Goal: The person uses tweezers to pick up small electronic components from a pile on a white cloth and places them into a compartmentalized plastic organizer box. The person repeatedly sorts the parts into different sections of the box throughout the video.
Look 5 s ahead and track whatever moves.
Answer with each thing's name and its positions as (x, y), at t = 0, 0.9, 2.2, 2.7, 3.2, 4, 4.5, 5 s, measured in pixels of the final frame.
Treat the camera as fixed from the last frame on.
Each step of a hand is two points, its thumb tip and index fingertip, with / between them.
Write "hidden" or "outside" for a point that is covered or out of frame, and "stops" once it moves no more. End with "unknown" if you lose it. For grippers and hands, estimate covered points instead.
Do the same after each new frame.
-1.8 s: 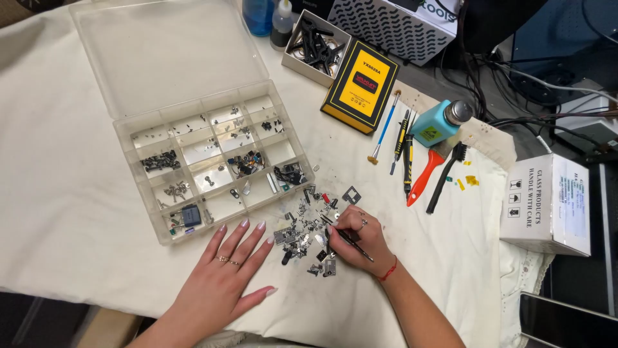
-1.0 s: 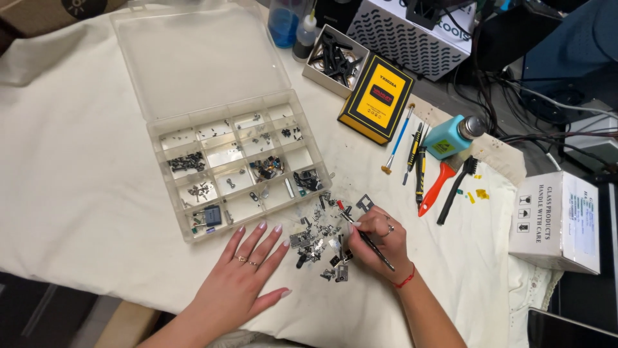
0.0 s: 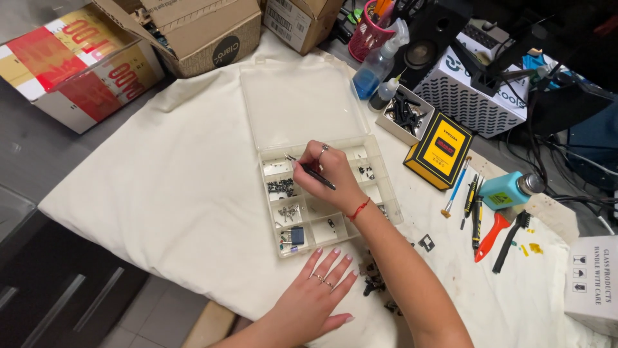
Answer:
black tweezers: (313, 173) (436, 245) (432, 267) (429, 268) (430, 267) (442, 260) (376, 180) (313, 158)
right hand: (296, 166)/(309, 172) (419, 242)/(425, 231) (414, 264)/(422, 261) (411, 264)/(420, 263) (413, 263)/(421, 264) (421, 256)/(430, 254) (356, 179)/(365, 176) (297, 158)/(302, 157)

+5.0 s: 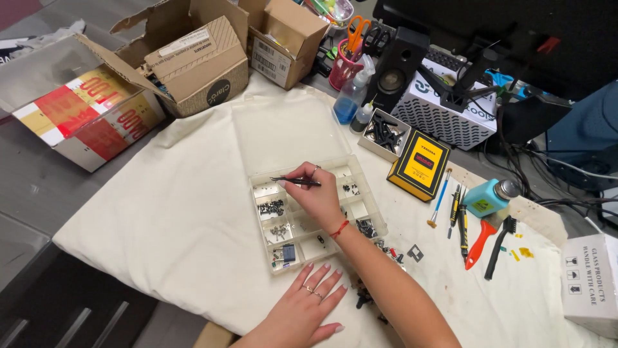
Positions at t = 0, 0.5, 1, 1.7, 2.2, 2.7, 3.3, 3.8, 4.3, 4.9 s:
black tweezers: (297, 181) (340, 191) (447, 256) (453, 281) (454, 279) (445, 281) (428, 281) (430, 282) stops
left hand: (342, 328)/(345, 289) (345, 328)/(346, 290) (345, 327)/(347, 289) (347, 317)/(349, 290) stops
right hand: (283, 182)/(288, 181) (322, 188)/(328, 185) (428, 250)/(437, 246) (434, 270)/(439, 272) (434, 270)/(441, 273) (425, 277)/(432, 273) (410, 277)/(415, 275) (411, 279)/(416, 278) stops

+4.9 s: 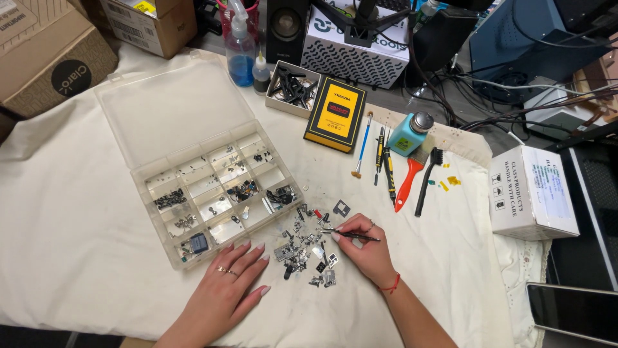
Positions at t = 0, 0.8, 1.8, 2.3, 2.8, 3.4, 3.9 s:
black tweezers: (352, 234) (351, 234) (296, 196) (187, 163) (195, 166) (356, 215) (363, 233)
right hand: (335, 235)/(340, 233) (334, 235)/(339, 234) (273, 197)/(280, 194) (168, 167)/(174, 168) (173, 169)/(180, 169) (337, 214)/(342, 211) (346, 230)/(352, 229)

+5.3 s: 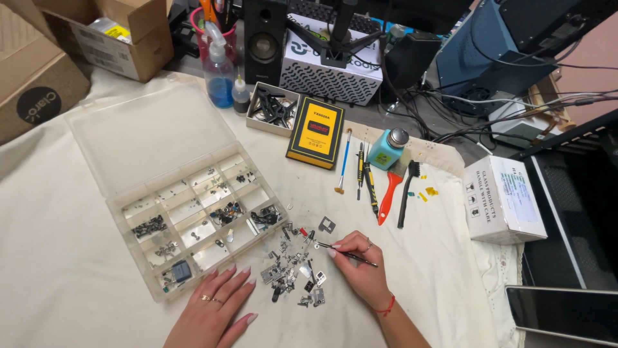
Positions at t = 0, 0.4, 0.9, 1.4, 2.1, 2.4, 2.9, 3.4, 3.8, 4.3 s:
black tweezers: (348, 254) (265, 228) (154, 209) (214, 211) (350, 246) (349, 254) (348, 255) (351, 255) (356, 248) (333, 228)
small silver washer: (316, 246) (316, 246) (316, 246) (316, 246) (316, 246) (316, 246) (316, 246) (317, 250) (320, 249) (297, 234)
right hand: (331, 251)/(338, 253) (246, 228)/(253, 227) (145, 210)/(150, 212) (194, 216)/(198, 207) (332, 246)/(335, 239) (330, 257)/(335, 250) (329, 255)/(334, 256) (329, 254)/(335, 255) (335, 246)/(346, 252) (313, 226)/(325, 230)

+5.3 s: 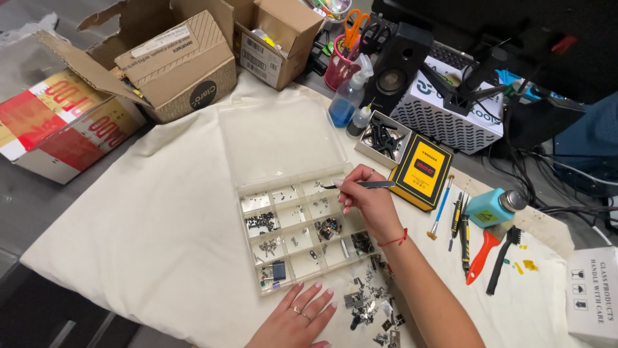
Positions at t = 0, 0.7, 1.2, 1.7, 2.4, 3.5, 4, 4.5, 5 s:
black tweezers: (361, 185) (346, 188) (325, 204) (325, 212) (321, 221) (456, 281) (443, 284) (439, 290) (433, 298)
small silver washer: (323, 188) (312, 198) (288, 220) (290, 227) hidden (296, 229) stops
left hand: (330, 344)/(332, 308) (328, 332)/(334, 306) (327, 329)/(334, 306) (327, 331)/(335, 306) (325, 323)/(335, 305) (332, 337)/(334, 303) (336, 335)/(337, 297) (337, 346)/(346, 298) (337, 341)/(343, 298)
right hand: (336, 184)/(345, 189) (323, 191)/(328, 194) (302, 211)/(310, 214) (302, 219)/(310, 221) (300, 226)/(305, 228) (434, 268)/(437, 269) (423, 281)/(426, 268) (416, 285)/(417, 277) (411, 300)/(413, 292)

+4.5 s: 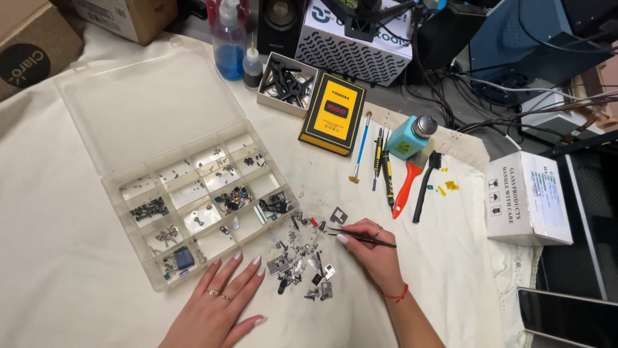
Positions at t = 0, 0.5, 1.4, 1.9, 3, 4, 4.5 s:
black tweezers: (363, 238) (357, 247) (356, 256) (352, 258) (346, 237) (267, 216) (264, 223)
right hand: (340, 238)/(341, 229) (337, 255)/(337, 246) (334, 265)/(333, 258) (331, 268)/(329, 259) (322, 240)/(321, 242) (251, 236)/(252, 231) (254, 243)/(253, 233)

